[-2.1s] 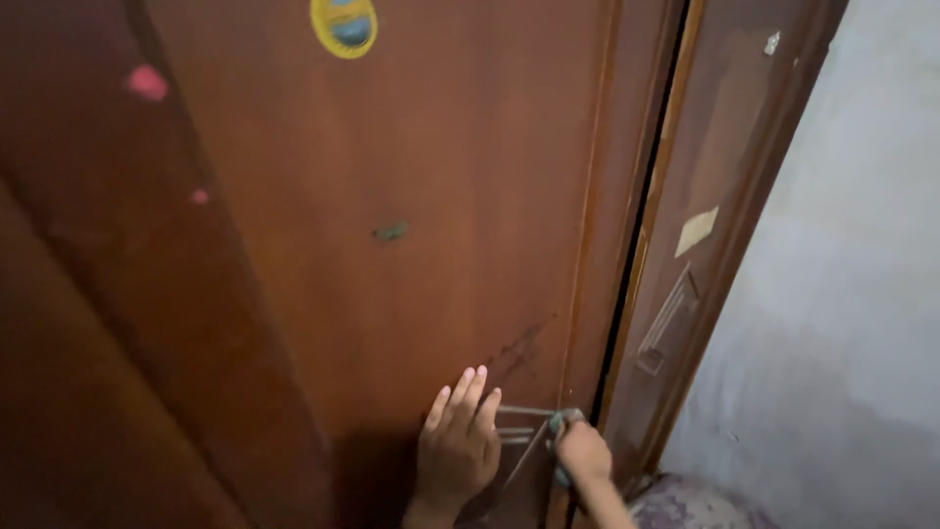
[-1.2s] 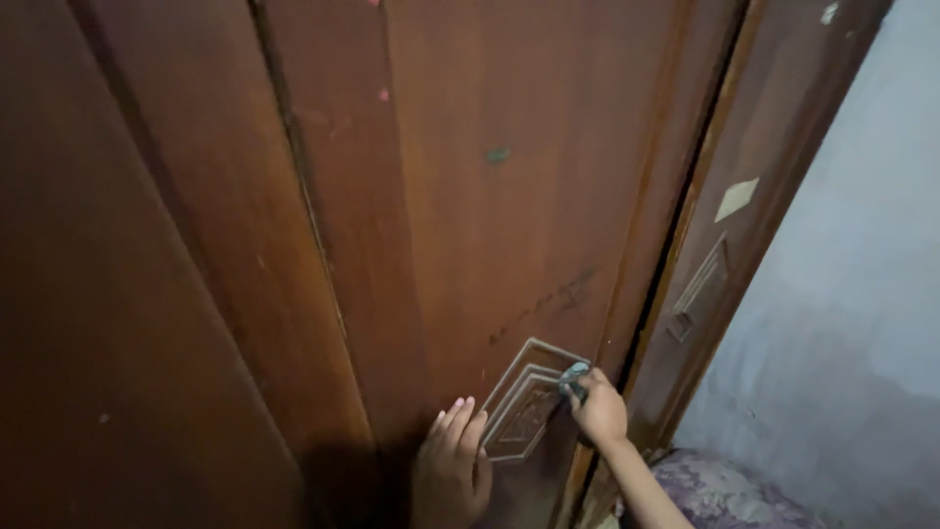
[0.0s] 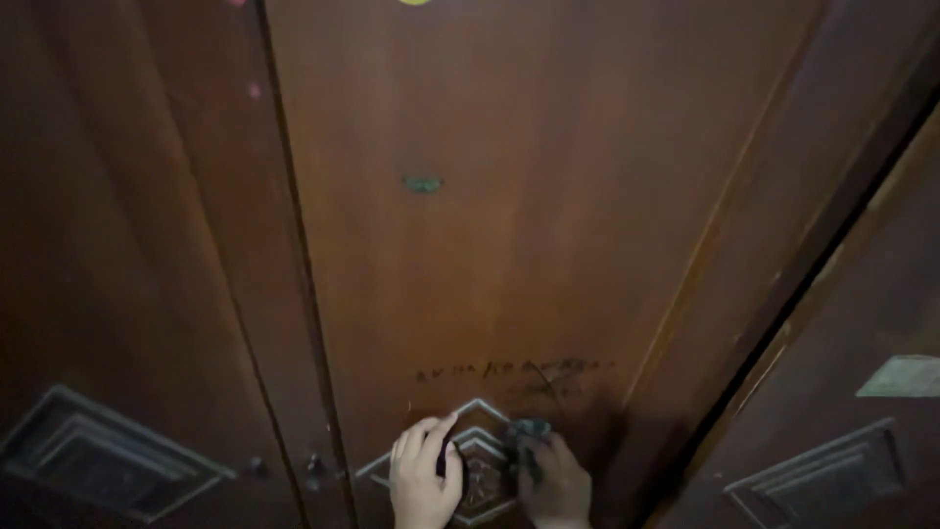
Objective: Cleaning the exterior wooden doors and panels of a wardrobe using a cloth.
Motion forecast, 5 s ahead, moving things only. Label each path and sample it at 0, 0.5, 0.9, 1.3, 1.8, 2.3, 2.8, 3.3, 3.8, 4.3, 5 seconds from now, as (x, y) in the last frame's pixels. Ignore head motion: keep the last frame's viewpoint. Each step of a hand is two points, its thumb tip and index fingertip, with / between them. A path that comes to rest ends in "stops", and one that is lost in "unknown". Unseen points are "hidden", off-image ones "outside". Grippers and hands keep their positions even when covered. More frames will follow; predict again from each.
green and white checked cloth: (529, 441) (590, 471) (445, 407) (386, 456) (406, 420) (493, 486) (471, 502) (490, 528) (465, 495) (467, 508) (510, 488)
left hand: (447, 444)/(450, 417) (444, 470)/(438, 426) (379, 498)/(366, 454) (329, 514)/(315, 470) (340, 514)/(331, 470) (463, 466)/(463, 464) (455, 476)/(448, 476) (475, 502)/(467, 501) (344, 477)/(348, 476) (374, 460)/(384, 461) outside/(480, 470)
right hand: (525, 469)/(526, 435) (589, 478)/(591, 464) (447, 410)/(441, 400) (355, 484)/(355, 471) (409, 436)/(406, 426) (523, 459)/(504, 454) (523, 473)/(523, 451) (503, 488)/(503, 484) (565, 453)/(561, 451) (557, 456)/(558, 447) (518, 475)/(504, 463)

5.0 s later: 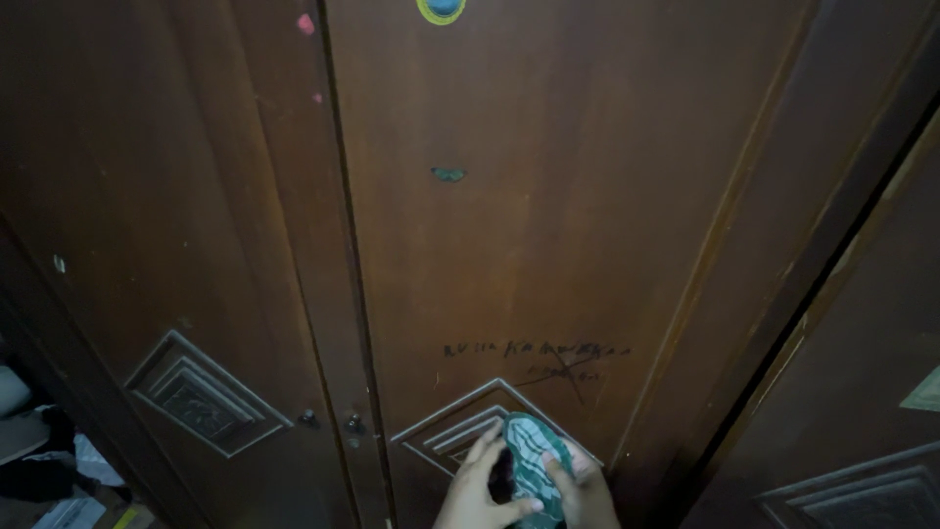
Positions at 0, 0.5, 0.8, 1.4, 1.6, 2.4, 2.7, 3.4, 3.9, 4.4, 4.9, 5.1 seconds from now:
green and white checked cloth: (536, 464) (514, 472) (556, 442) (635, 461) (513, 418) (521, 466) (489, 420) (562, 447) (565, 479) (511, 439) (531, 462) (516, 467)
left hand: (532, 503)/(508, 444) (470, 427)/(480, 425) (471, 422)/(467, 404) (456, 401)/(459, 393) (443, 400)/(452, 383) (420, 381)/(428, 376) (425, 384)/(435, 373) (446, 390)/(455, 382) (440, 388)/(447, 381) (425, 407)/(435, 396) stops
right hand: (544, 453)/(531, 442) (561, 473)/(556, 486) (609, 427)/(596, 417) (486, 471)/(495, 452) (482, 405)/(485, 387) (520, 445)/(530, 418) (470, 390)/(471, 371) (540, 436)/(549, 416) (574, 466)/(581, 454) (489, 434)/(487, 410) (512, 454)/(516, 432) (488, 440)/(488, 415)

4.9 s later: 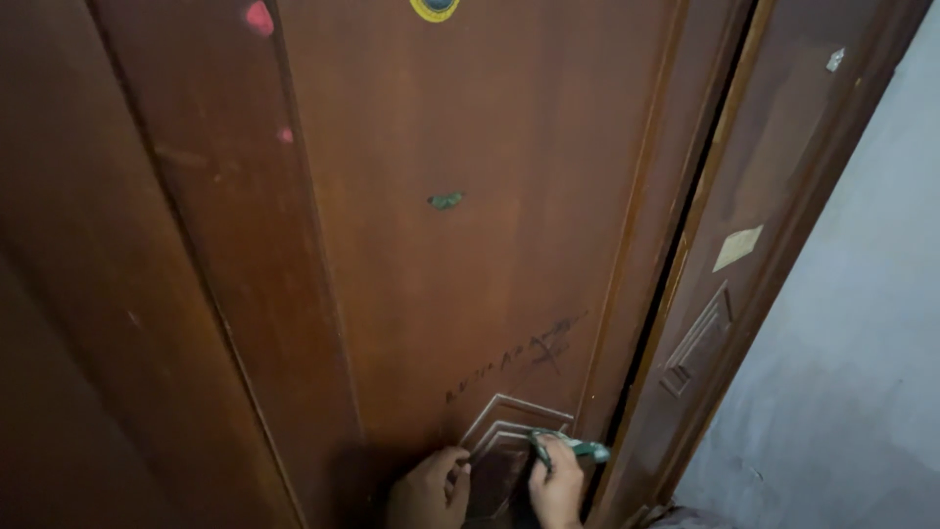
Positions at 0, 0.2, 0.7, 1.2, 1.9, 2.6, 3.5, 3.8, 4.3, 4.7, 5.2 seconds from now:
green and white checked cloth: (567, 453) (568, 464) (549, 480) (543, 443) (564, 462) (549, 445) (579, 472) (583, 476) outside outside outside
left hand: (465, 469)/(463, 458) (466, 465)/(464, 456) (469, 465)/(468, 456) (463, 476)/(462, 465) (461, 467)/(462, 461) (457, 465)/(457, 459) (530, 477)/(525, 474) (562, 487)/(551, 478) outside (513, 474)/(495, 456) (476, 528)/(457, 515)
right hand: (546, 456)/(539, 436) (527, 457)/(518, 435) (558, 450)/(553, 432) (524, 459)/(515, 437) (525, 439)/(526, 422) (522, 435)/(513, 420) (609, 433)/(603, 430) (582, 416)/(571, 431) (555, 420)/(549, 414) (556, 422)/(550, 418) (566, 423)/(558, 418)

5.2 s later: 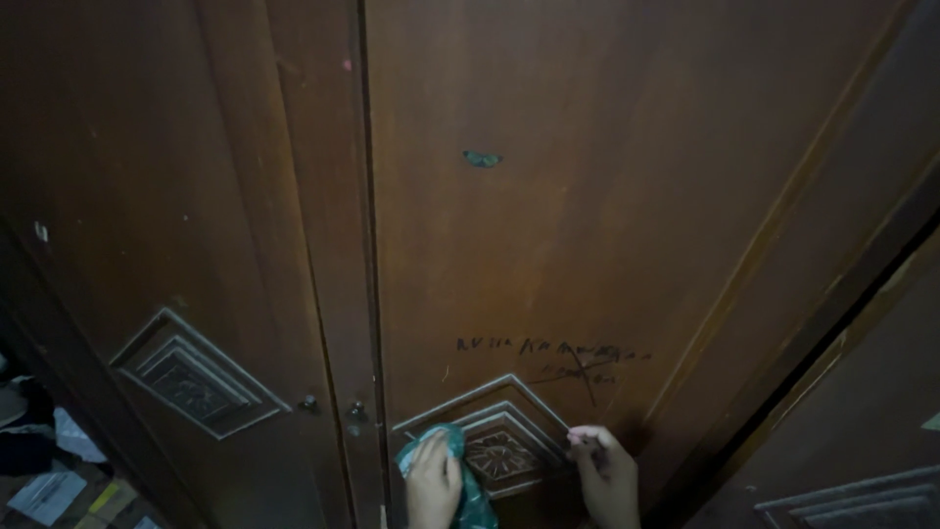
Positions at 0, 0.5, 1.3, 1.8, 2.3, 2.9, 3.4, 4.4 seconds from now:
green and white checked cloth: (446, 473) (446, 509) (578, 478) (679, 439) (694, 329) (706, 414) (901, 202) (792, 327)
left hand: (448, 456)/(443, 436) (509, 481)/(508, 468) (508, 476)/(515, 468) (608, 455)/(609, 396) (583, 416)/(590, 387) (637, 396)/(647, 372) (718, 324)/(746, 261) (722, 291)/(773, 230)
right hand: (574, 440)/(571, 431) (503, 500)/(499, 433) (664, 474)/(647, 467) (701, 430)/(737, 400) (693, 300)/(792, 272) (686, 393)/(709, 373) (919, 175)/outside (795, 308)/(872, 252)

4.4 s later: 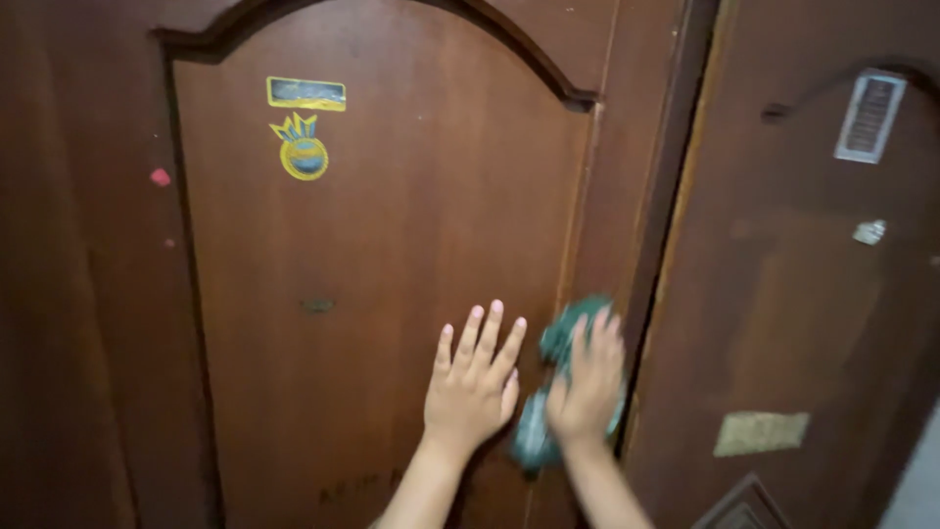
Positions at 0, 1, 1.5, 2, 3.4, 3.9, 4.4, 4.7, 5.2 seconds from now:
green and white checked cloth: (567, 382) (547, 449) (621, 385) (640, 122) (675, 311) (693, 237) (699, 207) (726, 185) (825, 92)
left hand: (514, 370)/(521, 319) (494, 379)/(505, 327) (567, 372)/(572, 316) (599, 339)/(597, 285) (643, 288)/(645, 229) (639, 289)/(642, 230) (656, 189)/(657, 116) (651, 173)/(656, 94) (648, 166)/(654, 87)
right hand: (565, 368)/(584, 318) (569, 451)/(566, 401) (615, 360)/(652, 319) (635, 52)/outside (668, 282)/(671, 255) (694, 188)/(693, 170) (692, 158)/(689, 121) (702, 111)/(703, 67) (840, 13)/outside

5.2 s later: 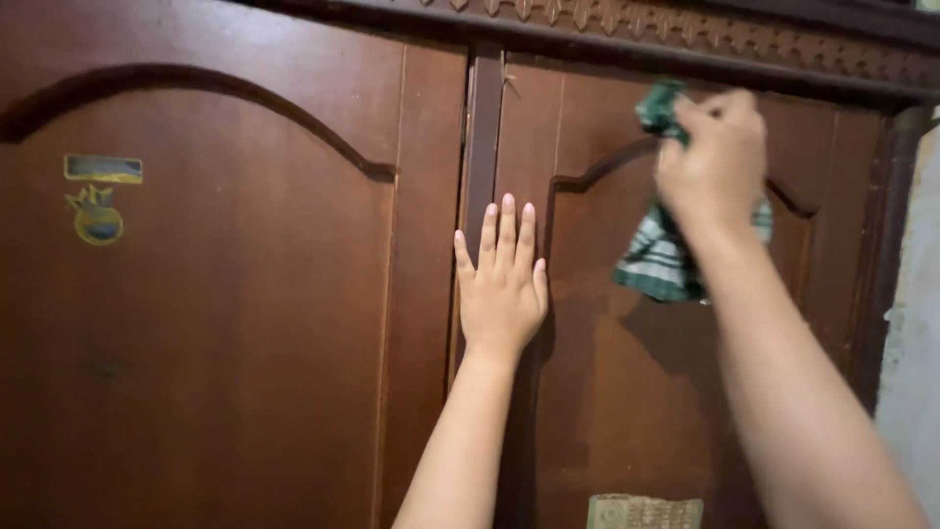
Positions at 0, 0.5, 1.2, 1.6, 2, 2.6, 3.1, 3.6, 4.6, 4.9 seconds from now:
green and white checked cloth: (679, 206) (568, 184) (545, 103) (574, 118) (719, 188) (687, 199) (598, 269) (706, 237) (602, 268) (591, 296)
left hand: (541, 264)/(526, 206) (543, 272)/(530, 213) (538, 266)/(521, 211) (536, 274)/(519, 217) (531, 276)/(512, 218) (525, 279)/(505, 221) (523, 282)/(503, 226) (529, 288)/(509, 230) (513, 290)/(491, 234) (514, 287)/(495, 230)
right hand: (668, 151)/(667, 124) (568, 137)/(550, 101) (544, 46)/(506, 9) (592, 69)/(558, 36) (749, 119)/(744, 95) (716, 158)/(699, 130) (570, 237)/(559, 224) (705, 194)/(703, 179) (569, 240)/(564, 219) (562, 281)/(548, 258)

